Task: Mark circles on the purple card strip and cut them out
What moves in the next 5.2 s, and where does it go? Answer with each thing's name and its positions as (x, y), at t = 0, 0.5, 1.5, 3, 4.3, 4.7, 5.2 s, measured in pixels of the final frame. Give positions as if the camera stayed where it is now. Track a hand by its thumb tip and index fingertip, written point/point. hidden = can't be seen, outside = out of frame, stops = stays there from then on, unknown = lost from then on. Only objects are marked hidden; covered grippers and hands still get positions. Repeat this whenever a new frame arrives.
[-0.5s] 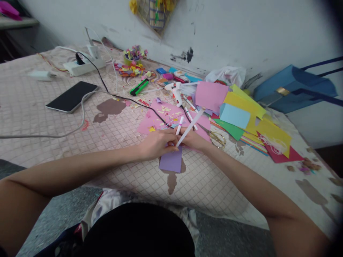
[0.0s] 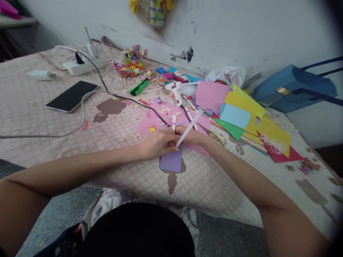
translucent white glue stick: (189, 128) (187, 127) (180, 121) (184, 129) (186, 131) stops
white marker with pink band: (174, 124) (203, 144) (191, 153) (198, 141) (189, 132) (191, 139) (195, 149)
right hand: (169, 143)/(171, 142) (191, 136)/(186, 134) (183, 146)/(177, 144) (185, 143)/(186, 147) (177, 145)/(175, 146) (179, 147)/(179, 150) (180, 153)/(182, 155)

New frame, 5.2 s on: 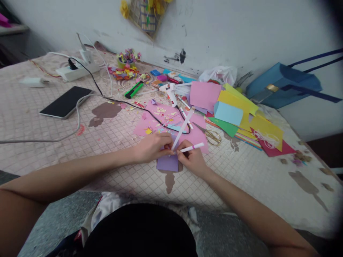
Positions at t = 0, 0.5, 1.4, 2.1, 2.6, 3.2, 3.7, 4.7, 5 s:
white marker with pink band: (191, 148) (191, 155) (190, 162) (186, 167) (194, 154) (188, 138) (183, 135) (165, 127) (162, 128)
right hand: (176, 153)/(179, 155) (176, 156)/(178, 159) (177, 159)/(178, 162) (173, 161)/(174, 165) (179, 154)/(180, 157) (175, 147)/(178, 148) (171, 147)/(173, 147) (168, 149)/(171, 148) (168, 148)/(171, 147)

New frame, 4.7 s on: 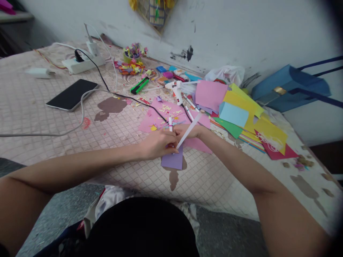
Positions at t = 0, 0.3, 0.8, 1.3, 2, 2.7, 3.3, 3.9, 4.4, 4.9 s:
white marker with pink band: (170, 125) (167, 126) (203, 135) (198, 158) (194, 164) (193, 168) (191, 131) (186, 129) (184, 129) (179, 128)
right hand: (173, 147)/(176, 146) (172, 146)/(175, 145) (190, 138)/(191, 141) (183, 157)/(182, 158) (180, 160)/(178, 161) (178, 160)/(177, 162) (180, 137)/(182, 142) (174, 139)/(178, 141) (174, 141)/(176, 143) (171, 142)/(173, 144)

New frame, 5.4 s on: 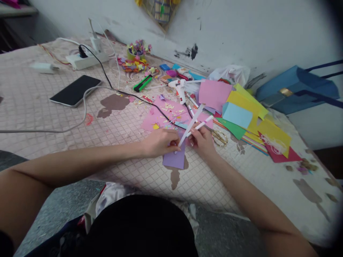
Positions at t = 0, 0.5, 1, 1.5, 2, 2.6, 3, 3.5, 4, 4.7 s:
translucent white glue stick: (191, 126) (180, 114) (188, 123) (190, 126) (191, 129) (191, 133) (184, 134) (186, 134) (190, 136) (189, 132)
white marker with pink band: (200, 126) (201, 137) (201, 137) (201, 137) (201, 137) (206, 139) (206, 137) (202, 142) stops
left hand: (179, 150)/(174, 149) (179, 141)/(176, 142) (180, 151)/(179, 151) (179, 152)/(178, 152) (179, 153)/(178, 153) (179, 154)/(177, 154) (179, 154)/(176, 154) (182, 154)/(179, 154) stops
right hand: (189, 129)/(189, 134) (187, 138)/(188, 140) (186, 139)/(187, 141) (186, 139)/(187, 141) (186, 139)/(187, 141) (190, 141)/(191, 143) (195, 139)/(195, 141) (189, 148)/(189, 148) (186, 147)/(187, 149) (188, 145)/(189, 147)

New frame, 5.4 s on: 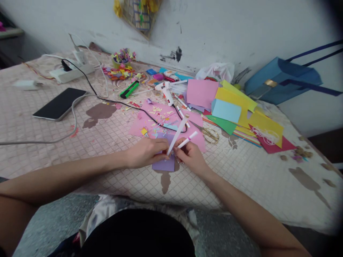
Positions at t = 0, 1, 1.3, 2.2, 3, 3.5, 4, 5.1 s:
white marker with pink band: (186, 141) (184, 137) (184, 137) (181, 137) (185, 144) (187, 148) (189, 160) (189, 165)
right hand: (173, 149)/(175, 150) (171, 149)/(172, 149) (171, 149)/(172, 149) (169, 150)/(170, 149) (168, 151)/(169, 151) (172, 156)/(175, 157) (174, 160)/(175, 163) (173, 164)/(175, 167)

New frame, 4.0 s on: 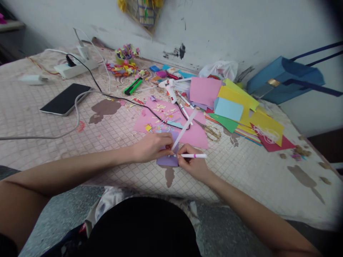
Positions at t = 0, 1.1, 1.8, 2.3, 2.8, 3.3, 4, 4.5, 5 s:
white marker with pink band: (192, 156) (193, 160) (191, 163) (185, 171) (176, 179) (194, 146) (187, 137) (180, 131) (169, 128)
right hand: (178, 156)/(179, 159) (177, 159)/(179, 162) (177, 160)/(177, 163) (173, 163)/(173, 167) (169, 166)/(171, 172) (180, 149)/(182, 152) (174, 146)/(177, 148) (170, 147)/(171, 146) (166, 150)/(166, 145)

